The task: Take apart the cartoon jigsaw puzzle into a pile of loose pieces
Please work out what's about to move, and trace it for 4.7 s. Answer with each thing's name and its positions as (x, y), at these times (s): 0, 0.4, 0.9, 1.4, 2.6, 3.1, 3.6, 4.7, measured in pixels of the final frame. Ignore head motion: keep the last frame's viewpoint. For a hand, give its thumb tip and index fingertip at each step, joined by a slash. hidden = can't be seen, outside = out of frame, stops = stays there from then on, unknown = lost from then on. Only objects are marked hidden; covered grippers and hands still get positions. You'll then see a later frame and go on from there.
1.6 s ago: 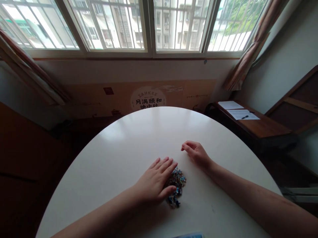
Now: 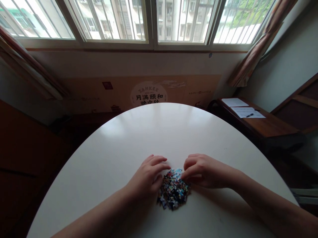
left hand: (158, 177)/(171, 170) (161, 175)/(171, 175) (162, 173)/(170, 175) (161, 176)/(171, 178) (163, 173)/(170, 171) (163, 174)/(170, 170) (163, 173)/(171, 172) (163, 179)/(176, 176)
right hand: (187, 181)/(182, 182) (187, 177)/(181, 177) (187, 173)/(183, 172) (186, 174)/(182, 172) (186, 166)/(180, 164) (186, 168)/(187, 169) (185, 171)/(182, 171) (184, 174)/(185, 175)

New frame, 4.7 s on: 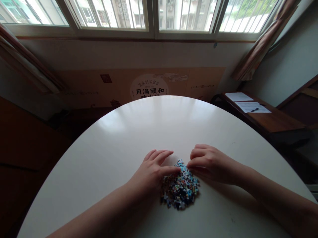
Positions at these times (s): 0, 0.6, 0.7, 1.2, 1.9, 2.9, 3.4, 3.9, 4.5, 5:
light blue puzzle piece: hidden hidden hidden hidden (176, 167) (152, 139) (150, 131) stops
left hand: (165, 175)/(180, 172) (166, 176)/(181, 172) (166, 176)/(180, 172) (171, 167)/(176, 161) (175, 169)/(175, 169) (148, 138)/(149, 139) (145, 130)/(147, 131) (146, 132)/(150, 131) (148, 130)/(151, 130) (150, 130)/(150, 128)
right hand: (189, 169)/(189, 170) (188, 170)/(189, 171) (189, 169)/(189, 170) (188, 164)/(187, 164) (185, 168)/(183, 168) (194, 141)/(190, 141) (188, 140)/(185, 139) (186, 139)/(180, 135) (186, 139)/(181, 136) (188, 140)/(181, 138)

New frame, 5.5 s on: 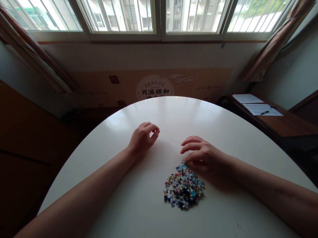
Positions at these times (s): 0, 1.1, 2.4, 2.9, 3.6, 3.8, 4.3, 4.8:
light blue puzzle piece: hidden (185, 153) (150, 137) (149, 129) stops
left hand: (157, 131)/(158, 133) (161, 136)/(162, 139) (148, 138)/(150, 140) (146, 130)/(149, 131) (146, 129)/(148, 128) (146, 129)/(148, 129) (146, 129)/(148, 128) (141, 121)/(143, 122)
right hand: (190, 161)/(187, 167) (190, 158)/(188, 163) (195, 145)/(186, 148) stops

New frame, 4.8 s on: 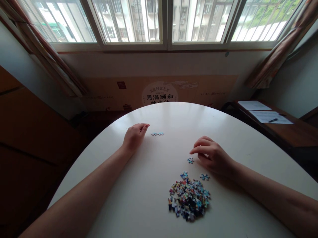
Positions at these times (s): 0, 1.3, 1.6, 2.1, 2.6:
blue patterned puzzle piece: (184, 175) (184, 175) (185, 176) (183, 172) (182, 161)
left hand: (147, 126)/(150, 127) (157, 135)/(162, 129) (157, 134)/(161, 129) (165, 142)/(168, 141) (169, 145)/(170, 146)
right hand: (199, 153)/(191, 156) (201, 156)/(191, 159) (196, 169)/(187, 175) (196, 171)/(186, 174) (196, 159)/(187, 159)

